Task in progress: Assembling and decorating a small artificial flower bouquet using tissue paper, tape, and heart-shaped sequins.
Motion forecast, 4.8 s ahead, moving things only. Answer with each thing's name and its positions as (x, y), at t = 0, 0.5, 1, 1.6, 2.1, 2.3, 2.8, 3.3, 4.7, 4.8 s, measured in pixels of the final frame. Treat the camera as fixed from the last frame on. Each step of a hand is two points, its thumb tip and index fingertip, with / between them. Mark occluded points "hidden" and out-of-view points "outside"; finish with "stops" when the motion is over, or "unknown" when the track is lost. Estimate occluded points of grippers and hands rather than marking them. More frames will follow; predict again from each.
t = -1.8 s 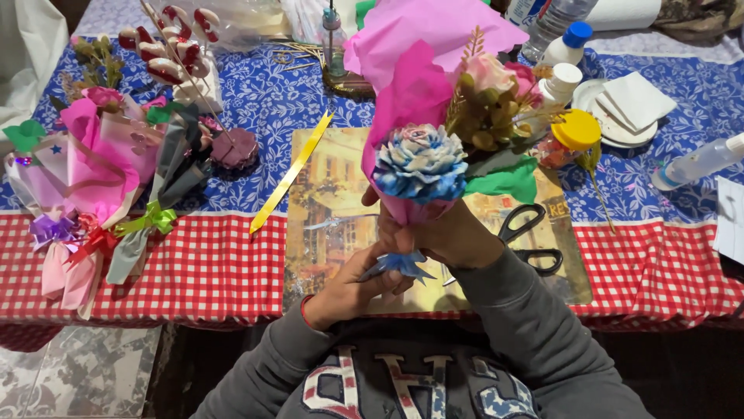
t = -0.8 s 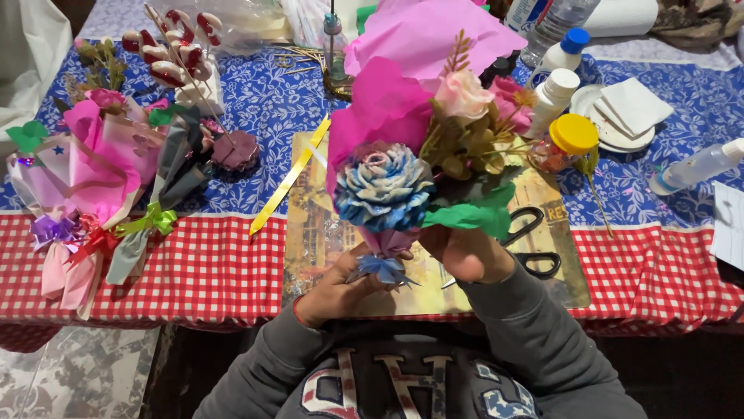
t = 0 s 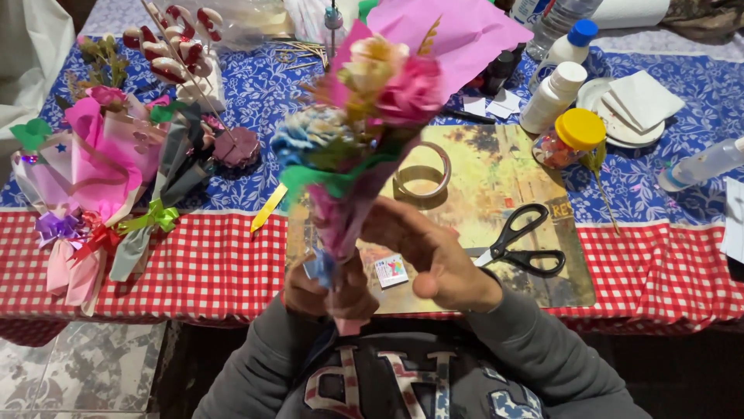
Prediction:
pink-wrapped bouquet with blue flower and blue bow: (355, 163) (361, 169) (406, 169) (421, 180) (401, 230) (401, 168) (385, 119) (405, 130) (434, 120) (431, 119)
left hand: (318, 285)/(349, 279) (322, 282)/(351, 292) (359, 281)/(378, 260) (350, 274)/(364, 248) (311, 283)/(332, 251) (353, 273)/(362, 245) (392, 247)/(390, 217) (408, 259)/(396, 219) (386, 272)/(390, 265) (388, 285)/(397, 281)
right hand: (433, 284)/(368, 197) (389, 272)/(368, 190) (418, 230)/(409, 210) (450, 219)/(450, 195) (404, 300)/(394, 260) (398, 287)/(396, 259) (391, 253)/(396, 184) (402, 238)/(398, 195) (420, 208)/(412, 195) (420, 207)/(412, 191)

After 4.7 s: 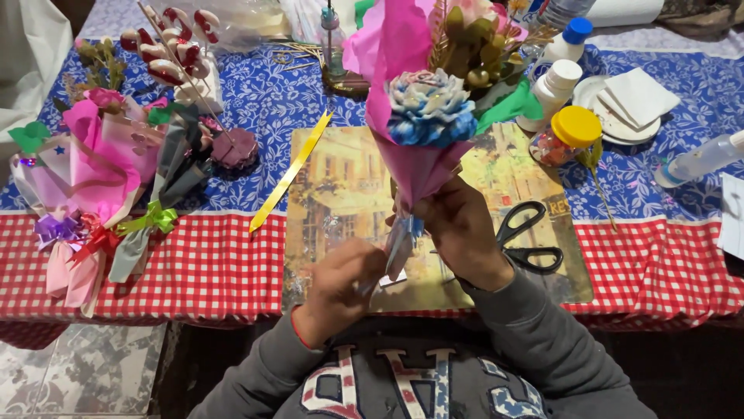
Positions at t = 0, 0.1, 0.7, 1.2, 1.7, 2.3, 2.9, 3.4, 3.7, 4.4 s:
pink-wrapped bouquet with blue flower and blue bow: (428, 116) (424, 116) (373, 132) (342, 133) (341, 132) (311, 109) (319, 110) (309, 114) (303, 117) (301, 109)
left hand: (382, 269)/(385, 263) (384, 283)/(393, 278) (381, 238)/(377, 175) (382, 202)/(375, 183) (385, 195)/(380, 177) (364, 174)/(350, 186) (385, 154)/(376, 156) (367, 152)/(363, 156) (363, 151)/(358, 152) (363, 144)/(356, 145)
right hand: (415, 204)/(407, 192) (414, 204)/(407, 188) (396, 222)/(387, 191) (389, 236)/(389, 207) (386, 225)/(399, 215) (397, 234)/(415, 188) (378, 210)/(366, 196) (381, 232)/(372, 240) (391, 239)/(374, 253) (480, 272)/(468, 254)

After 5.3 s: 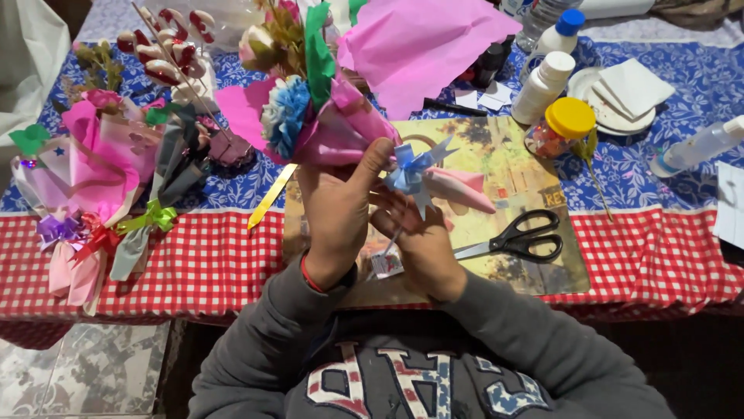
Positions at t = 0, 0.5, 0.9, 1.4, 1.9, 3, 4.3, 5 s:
pink-wrapped bouquet with blue flower and blue bow: (320, 119) (313, 121) (315, 120) (316, 112) (321, 108) outside (350, 41) (343, 25)
black-handled scissors: (505, 242) (505, 242) (505, 242) (505, 242) (503, 244) (493, 124) (467, 94) (471, 94)
left hand: (384, 145)/(376, 139) (376, 151)/(375, 151) (373, 154)/(372, 155) (372, 149)/(372, 151) (374, 142)/(373, 142) (391, 18)/(395, 32) (398, 50)/(406, 55) (393, 39)/(394, 40)
right hand: (379, 217)/(379, 185) (387, 228)/(388, 234) (383, 291)/(387, 287) (481, 273)/(475, 237) (519, 255)/(507, 237) (489, 150)/(480, 114) (404, 121)/(452, 88) (411, 117)/(446, 79)

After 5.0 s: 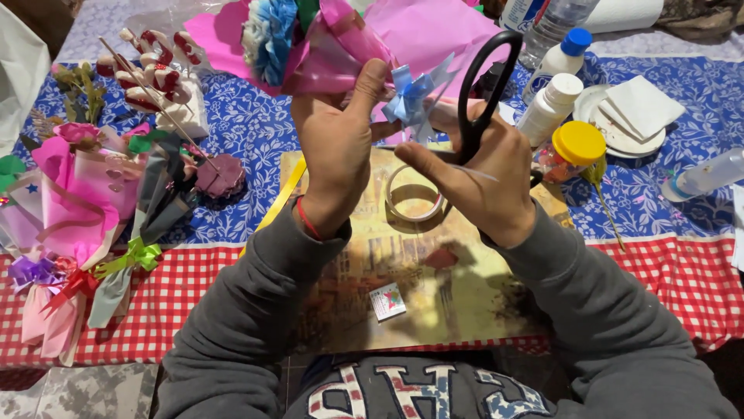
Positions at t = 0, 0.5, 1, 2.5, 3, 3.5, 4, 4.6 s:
pink-wrapped bouquet with blue flower and blue bow: (320, 49) (282, 29) (288, 32) (285, 21) (331, 58) (332, 193) (325, 237) (337, 268)
black-handled scissors: (467, 140) (436, 259) (454, 167) (396, 259) hidden (542, 240) (523, 239) (461, 225)
left hand: (377, 63)/(380, 62) (337, 40)/(342, 39) (334, 40)/(351, 46) (338, 33)/(342, 41) (356, 114)/(351, 105) (333, 232)/(337, 216) (319, 268)/(319, 253) (316, 321)/(332, 275)
right hand: (400, 150)/(439, 106) (393, 313)/(445, 263) (397, 164)/(461, 136) (366, 302)/(403, 241) (460, 214)/(524, 179) (533, 210)/(543, 203) (520, 220)/(540, 206) (502, 214)/(503, 200)

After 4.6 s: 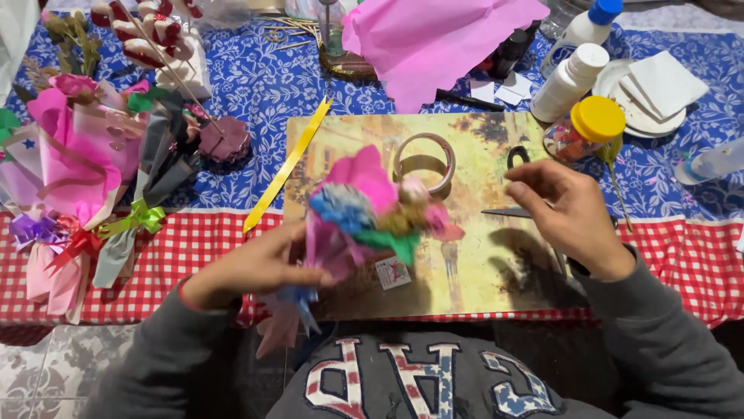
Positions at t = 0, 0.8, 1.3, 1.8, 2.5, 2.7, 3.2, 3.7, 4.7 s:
pink-wrapped bouquet with blue flower and blue bow: (349, 230) (385, 276) (384, 279) (396, 275) (389, 279) (387, 281) (392, 276) stops
left hand: (327, 281)/(344, 238) (327, 297)/(363, 245) (327, 294)/(356, 242) (324, 277)/(346, 233) stops
right hand: (517, 184)/(519, 170) (449, 237)/(431, 226) (457, 243)/(435, 225) (474, 227)/(469, 207) (456, 264)/(436, 245) (451, 268)/(410, 241) (462, 255)/(422, 223) (457, 260)/(426, 230) (480, 256)/(435, 223)

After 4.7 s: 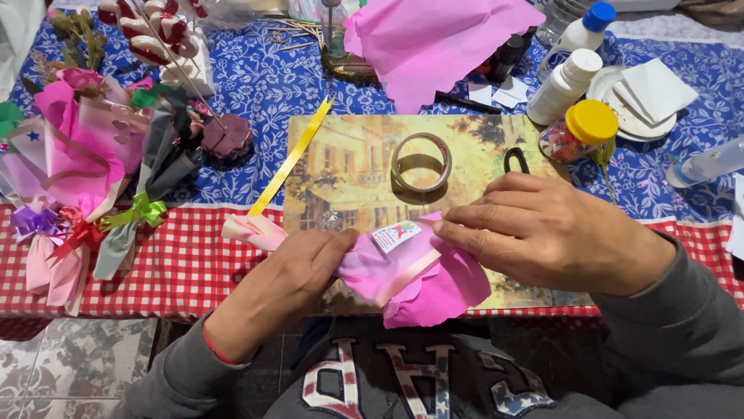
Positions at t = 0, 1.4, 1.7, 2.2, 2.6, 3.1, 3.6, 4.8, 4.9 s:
pink-wrapped bouquet with blue flower and blue bow: (398, 270) (392, 271) (395, 271) (370, 221) (322, 185) (323, 197) (323, 197) stops
left hand: (324, 276)/(351, 231) (332, 274)/(358, 232) (348, 281)/(366, 237) (332, 269)/(343, 247) (326, 208)/(331, 224) (308, 221)/(314, 240) (330, 260)/(314, 235) (302, 291)/(293, 258) (313, 309)/(311, 278)
right hand: (482, 253)/(439, 221) (446, 274)/(422, 253) (451, 268)/(436, 251) (509, 193)/(521, 189) (526, 196)/(535, 191) (498, 253)/(501, 244) (452, 292)/(454, 286) (459, 289)/(462, 285) (459, 289)/(460, 284)

